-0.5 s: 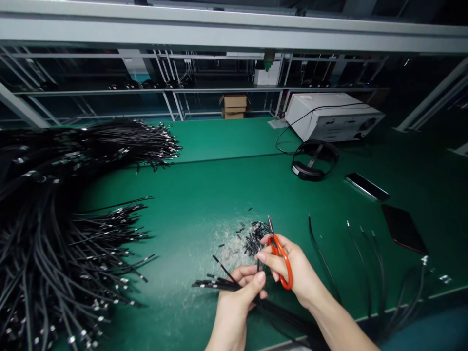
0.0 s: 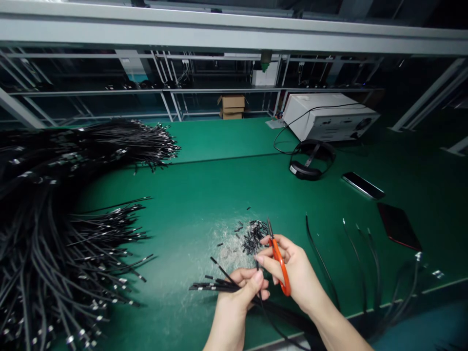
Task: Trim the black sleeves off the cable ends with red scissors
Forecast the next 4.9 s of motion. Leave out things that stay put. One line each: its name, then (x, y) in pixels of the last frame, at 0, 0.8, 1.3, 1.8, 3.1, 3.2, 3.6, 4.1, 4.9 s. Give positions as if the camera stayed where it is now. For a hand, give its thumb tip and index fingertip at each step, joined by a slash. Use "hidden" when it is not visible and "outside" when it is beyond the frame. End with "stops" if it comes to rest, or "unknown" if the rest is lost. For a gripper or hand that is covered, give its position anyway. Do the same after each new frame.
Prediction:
red scissors: (278, 259) (369, 226) (257, 244) (259, 241) (262, 267) (267, 269) (261, 266) (270, 269) (282, 269)
small bundle of black cables: (235, 291) (239, 281) (235, 283) (230, 289) (231, 298) stops
single black cable: (263, 306) (331, 269) (327, 262) stops
single black cable: hidden hidden (243, 269) (245, 264) (250, 275) stops
left hand: (261, 274)/(260, 274) (251, 269)/(249, 263) (251, 272)/(256, 270) (243, 263)/(250, 268) (254, 275)/(249, 274) (253, 275)/(248, 275) stops
right hand: (261, 256)/(264, 243) (346, 219)/(361, 214) (238, 242)/(243, 228) (249, 231)/(253, 224) (256, 260)/(261, 248) (256, 258)/(262, 247) (254, 262)/(258, 248) (253, 255)/(262, 243) (264, 255)/(270, 246)

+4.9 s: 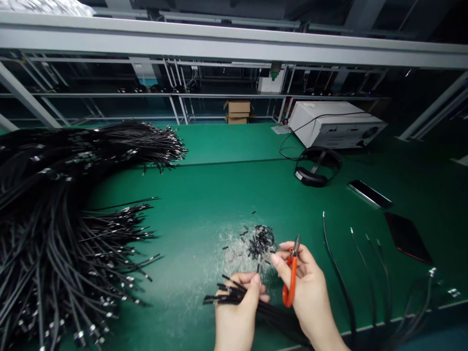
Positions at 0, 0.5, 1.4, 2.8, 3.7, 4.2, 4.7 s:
red scissors: (292, 273) (270, 277) (282, 273) (287, 274) (291, 287) (280, 299) (282, 290)
single black cable: (259, 275) (259, 278) (260, 278) (262, 279) (267, 276) (267, 281) (266, 280)
left hand: (260, 275)/(258, 279) (262, 277)/(258, 277) (260, 272)/(257, 275) (262, 278)/(263, 284) (270, 276)/(269, 279) (273, 281)/(272, 282) (269, 276)/(267, 277)
right hand: (274, 259)/(279, 249) (266, 272)/(261, 261) (271, 272)/(276, 269) (264, 267)/(261, 269) (271, 268)/(272, 263) (275, 280)/(277, 288) (271, 271)/(276, 279)

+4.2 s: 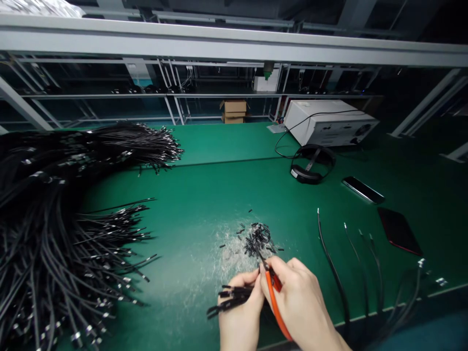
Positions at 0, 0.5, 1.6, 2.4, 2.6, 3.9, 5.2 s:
red scissors: (273, 292) (275, 284) (280, 274) (279, 265) (281, 268) (288, 278) (283, 271)
small bundle of black cables: (240, 295) (240, 291) (241, 285) stops
left hand: (266, 276)/(265, 276) (262, 271)/(261, 272) (257, 266)/(255, 266) (260, 269)/(259, 270) (260, 269)/(263, 275) (258, 270)/(256, 270) (262, 271)/(258, 271)
right hand: (268, 275)/(270, 282) (265, 266)/(269, 273) (270, 266)/(277, 269) (257, 256)/(258, 260) (259, 253)/(257, 262) (273, 269)/(276, 263) (260, 257)/(257, 257)

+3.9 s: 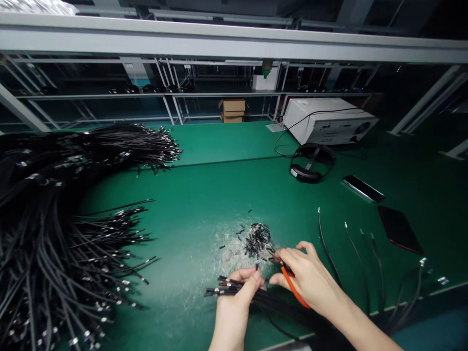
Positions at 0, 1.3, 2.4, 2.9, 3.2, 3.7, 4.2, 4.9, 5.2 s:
red scissors: (290, 280) (284, 273) (379, 250) (273, 263) (273, 263) (266, 253) (276, 277) (282, 277) (281, 278)
single black cable: (258, 281) (260, 278) (343, 289) (309, 261) stops
single black cable: hidden hidden hidden (256, 273) (257, 276) (253, 268) (258, 276) (255, 280) (256, 283)
left hand: (258, 272)/(257, 272) (263, 273)/(258, 273) (251, 272)/(252, 264) (262, 273)/(266, 275) (262, 275)/(265, 275) (257, 271)/(261, 275) (263, 277)/(263, 277) (258, 275)/(252, 269) (257, 275)/(255, 269)
right hand: (275, 272)/(277, 265) (260, 259)/(258, 259) (366, 238)/(370, 243) (251, 248)/(254, 254) (250, 252)/(258, 259) (250, 242)/(261, 250) (258, 261)/(266, 272) (268, 267)/(266, 265) (266, 277)/(274, 270)

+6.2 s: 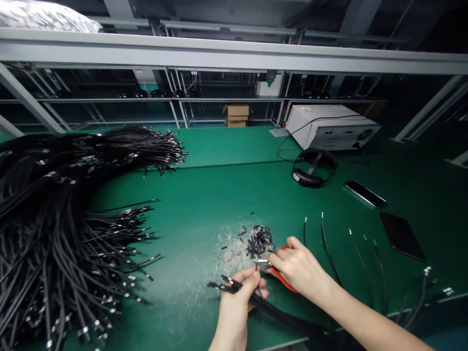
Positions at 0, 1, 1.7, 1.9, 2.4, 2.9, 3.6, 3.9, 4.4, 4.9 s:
red scissors: (279, 269) (278, 266) (275, 270) (278, 275) (291, 283) (294, 276) (296, 273) (295, 269) (292, 275) (288, 279)
small bundle of black cables: (244, 292) (244, 287) (245, 289) (246, 287) (247, 280) (247, 284) (250, 292) stops
single black cable: (258, 281) (253, 274) (255, 273) (257, 272) (259, 267) (260, 270) (268, 281) (268, 279) stops
left hand: (258, 271)/(259, 269) (260, 269)/(257, 266) (265, 273)/(260, 270) (264, 270)/(261, 270) (268, 266)/(262, 266) (270, 271)/(261, 274) (274, 277)/(271, 286) (271, 276)/(275, 283) (275, 278)/(273, 280) (270, 275)/(266, 279)
right hand: (269, 266)/(274, 264) (272, 254)/(266, 247) (274, 269)/(262, 256) (273, 278)/(262, 265) (281, 294)/(272, 289) (274, 261)/(268, 249) (269, 268)/(271, 271) (272, 254)/(268, 260) (269, 261)/(270, 267) (275, 266)/(273, 265)

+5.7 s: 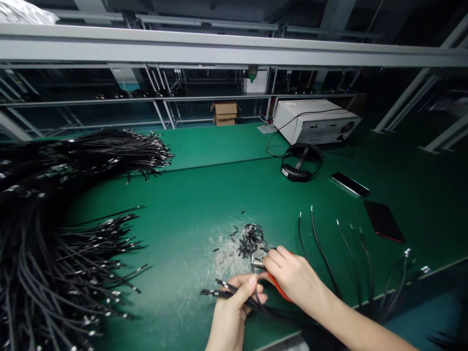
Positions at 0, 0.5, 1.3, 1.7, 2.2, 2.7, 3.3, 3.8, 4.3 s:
red scissors: (273, 276) (270, 276) (272, 274) (270, 276) (291, 267) (336, 233) (269, 264) (265, 256) (265, 264)
single black cable: (254, 278) (252, 278) (252, 279) (252, 278) (281, 274) (334, 262) (339, 260) stops
left hand: (256, 277)/(257, 278) (252, 276)/(255, 277) (253, 277)/(254, 272) (253, 276)/(255, 273) (266, 283)/(265, 276) (250, 269)/(251, 270) (258, 275)/(265, 272) (255, 273)/(258, 277) (253, 276)/(252, 280)
right hand: (264, 271)/(269, 271) (262, 271)/(268, 271) (262, 267)/(266, 268) (263, 267)/(267, 270) (269, 245)/(272, 254) (331, 219)/(334, 215) (246, 256)/(249, 260) (249, 237)/(250, 245) (245, 249)/(248, 258)

